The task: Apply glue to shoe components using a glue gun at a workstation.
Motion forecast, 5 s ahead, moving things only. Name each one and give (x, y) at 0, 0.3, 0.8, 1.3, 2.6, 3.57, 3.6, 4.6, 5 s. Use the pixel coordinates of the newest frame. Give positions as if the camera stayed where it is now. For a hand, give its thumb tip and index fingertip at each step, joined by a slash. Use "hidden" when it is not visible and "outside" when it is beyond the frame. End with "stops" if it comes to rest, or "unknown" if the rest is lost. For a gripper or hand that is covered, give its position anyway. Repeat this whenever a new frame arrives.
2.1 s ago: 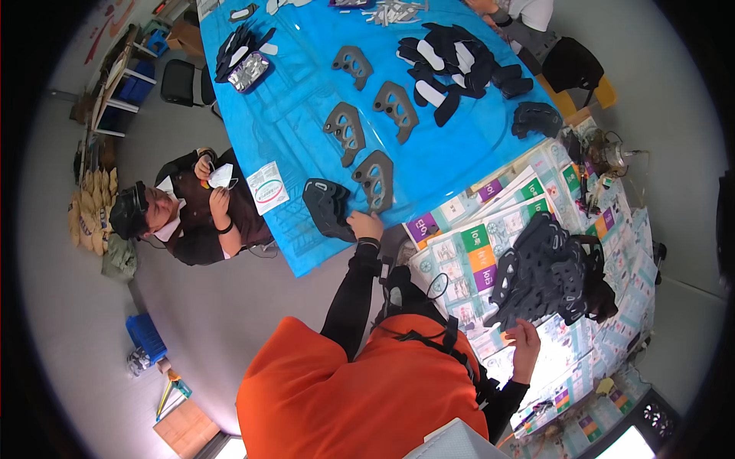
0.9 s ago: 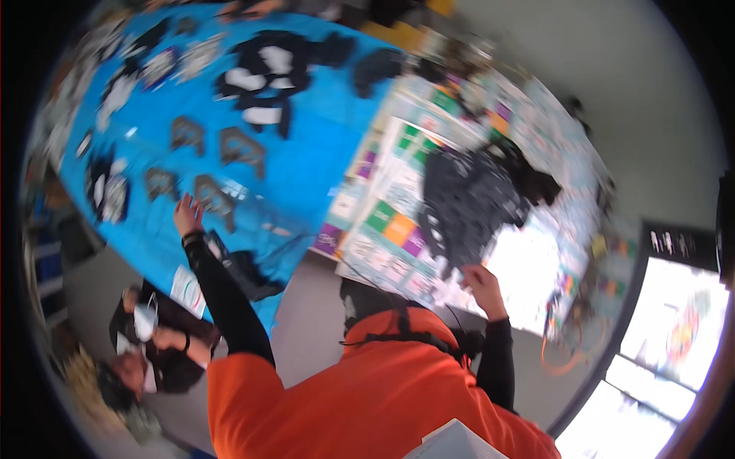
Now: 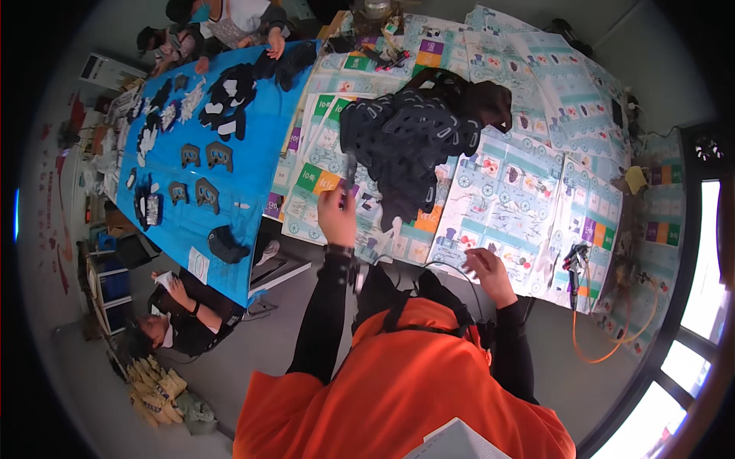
gray shoe panel with cutouts: (349, 178) (452, 241) (511, 305) (524, 245) stops
black glue spray gun with orange hose: (574, 263) (574, 263) (574, 263) (569, 258) (533, 253) (533, 255) (533, 256) (553, 257) (563, 254)
left hand: (349, 192)/(345, 189) (440, 263)/(460, 250) (483, 292)/(482, 293) (498, 242)/(497, 242) (496, 242)/(486, 238) stops
right hand: (472, 257)/(468, 255) (476, 251)/(474, 235) (539, 320)/(539, 307) (557, 271)/(571, 257) (529, 269)/(528, 255) (530, 271)/(528, 262) (530, 271)/(528, 263) (545, 272)/(544, 269) (557, 270)/(555, 265)

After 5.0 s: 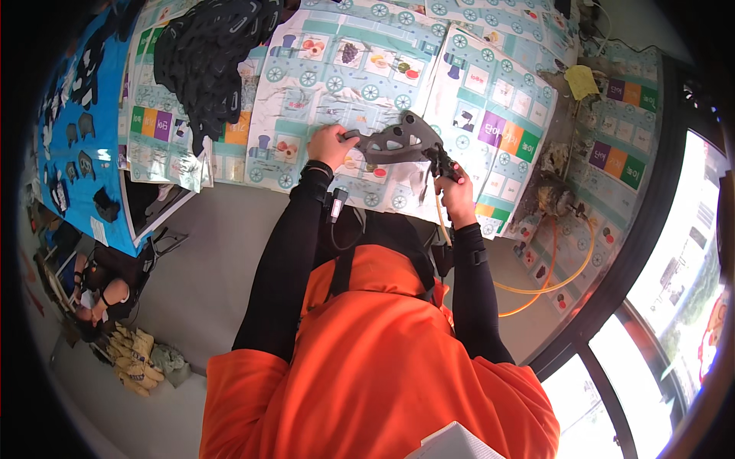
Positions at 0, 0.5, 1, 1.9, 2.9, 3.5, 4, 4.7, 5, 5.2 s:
gray shoe panel with cutouts: (397, 140) (395, 141) (395, 141) (398, 141) (396, 141) (202, 124) (108, 157) (100, 161) stops
black glue spray gun with orange hose: (441, 163) (438, 153) (431, 159) (409, 161) (481, 163) (481, 162) (479, 176) stops
left hand: (357, 138)/(342, 137) (357, 138)/(341, 137) (357, 140)/(345, 139) (358, 140)/(347, 136) (356, 142)/(349, 137) (186, 173)/(184, 166) (108, 169)/(109, 168) (206, 104)/(196, 97) (217, 71)/(198, 55) (218, 75)/(210, 52)
right hand: (441, 181)/(439, 173) (437, 171)/(437, 167) (431, 177)/(431, 174) (414, 178)/(412, 170) (470, 182)/(486, 163) (463, 165)/(462, 157) (440, 156)/(440, 151) (408, 216)/(413, 211) (409, 243)/(413, 238) (422, 240)/(423, 232)

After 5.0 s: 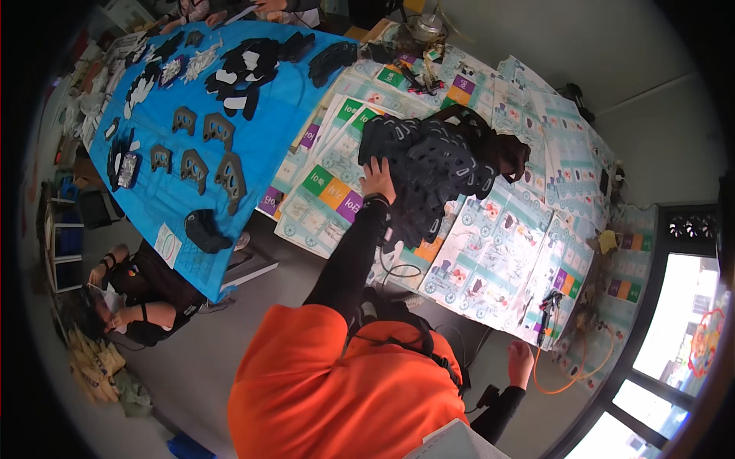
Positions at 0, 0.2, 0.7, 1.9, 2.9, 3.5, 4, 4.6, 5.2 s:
gray shoe panel with cutouts: hidden (373, 147) (358, 156) (379, 341) (370, 353) (362, 327) (371, 339) stops
left hand: (388, 180)/(380, 156) (383, 182)/(382, 157) (356, 184)/(353, 180) (376, 352)/(375, 350) (369, 369)/(367, 368) (360, 339)/(361, 339) (366, 346)/(370, 349) stops
right hand: (513, 347)/(514, 344) (525, 343)/(524, 339) (533, 322)/(534, 309) (488, 351)/(492, 354) (620, 404)/(639, 368) (478, 327)/(484, 326) (479, 319)/(484, 319) (479, 323)/(484, 323) (504, 340)/(489, 322)

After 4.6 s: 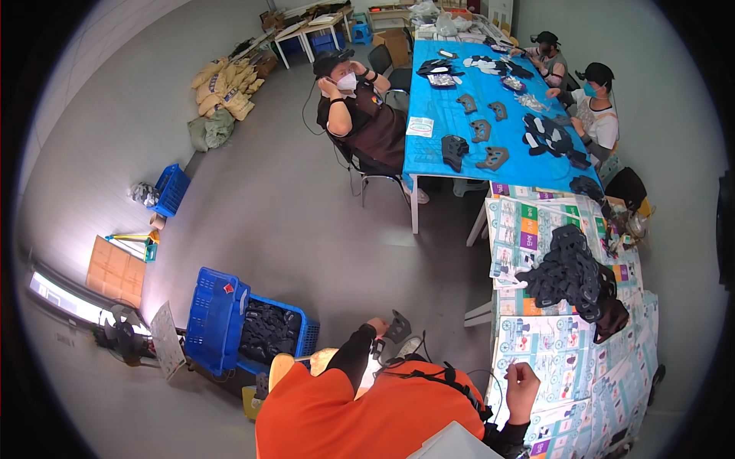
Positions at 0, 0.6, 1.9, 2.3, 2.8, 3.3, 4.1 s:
gray shoe panel with cutouts: (397, 327) (398, 329) (397, 328) (396, 328) (392, 323) (383, 332) (391, 330)
left hand: (388, 325)/(385, 328) (388, 326)/(385, 328) (387, 324)/(384, 331) (386, 326)/(383, 331) (380, 322)/(379, 324) (374, 328)/(373, 332) (382, 331)/(379, 329)
right hand: (512, 366)/(512, 373) (536, 369)/(537, 353) (528, 369)/(518, 370) (523, 370)/(519, 370) (514, 437)/(575, 324) (517, 442)/(568, 363) (524, 389)/(551, 370)

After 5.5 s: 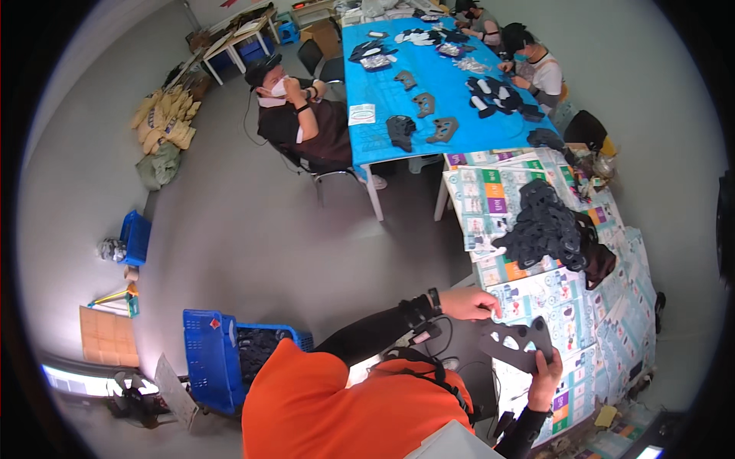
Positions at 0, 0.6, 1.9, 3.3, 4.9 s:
gray shoe panel with cutouts: (516, 341) (517, 348) (515, 358) stops
black glue spray gun with orange hose: hidden hidden (534, 413) (526, 361) (540, 384)
left hand: (489, 316)/(497, 316) (501, 332)/(494, 333) (505, 333)/(497, 327) stops
right hand: (540, 352)/(543, 345) (533, 372)/(531, 372) (521, 421)/(527, 418) (513, 371)/(514, 369) (526, 392)/(527, 390)

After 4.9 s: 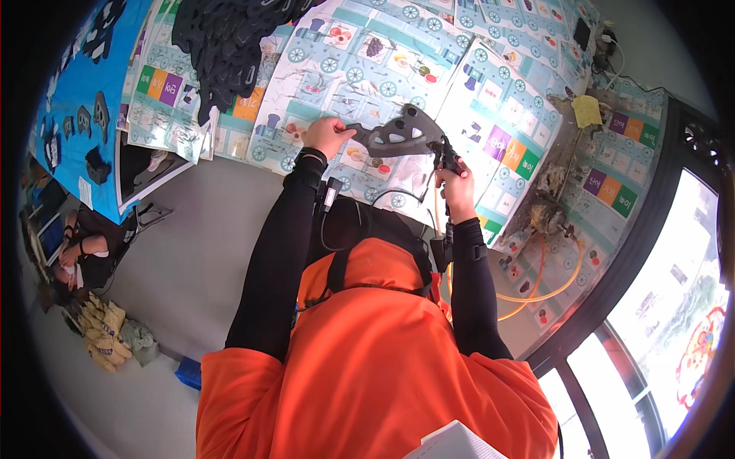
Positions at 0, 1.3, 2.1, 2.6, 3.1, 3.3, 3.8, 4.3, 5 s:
gray shoe panel with cutouts: (397, 134) (398, 134) (400, 133) (392, 127) (274, 199) (219, 250) (127, 285) (99, 300) (103, 287)
black glue spray gun with orange hose: (446, 156) (422, 150) (408, 151) (474, 165) (467, 181) stops
left hand: (354, 132)/(340, 131) (355, 131)/(343, 131) (357, 129)/(344, 129) (353, 126)/(346, 120) (196, 236)/(186, 220) (152, 285)/(137, 268) (104, 310)/(95, 300) (90, 302)/(89, 292) (90, 352)/(77, 331)
right hand: (441, 171)/(441, 167) (420, 166)/(420, 160) (409, 169)/(409, 160) (461, 180)/(472, 166) (391, 156)/(362, 142) (333, 207)/(314, 182) (171, 245)/(158, 227) (96, 307)/(87, 273) (133, 170)/(125, 168)

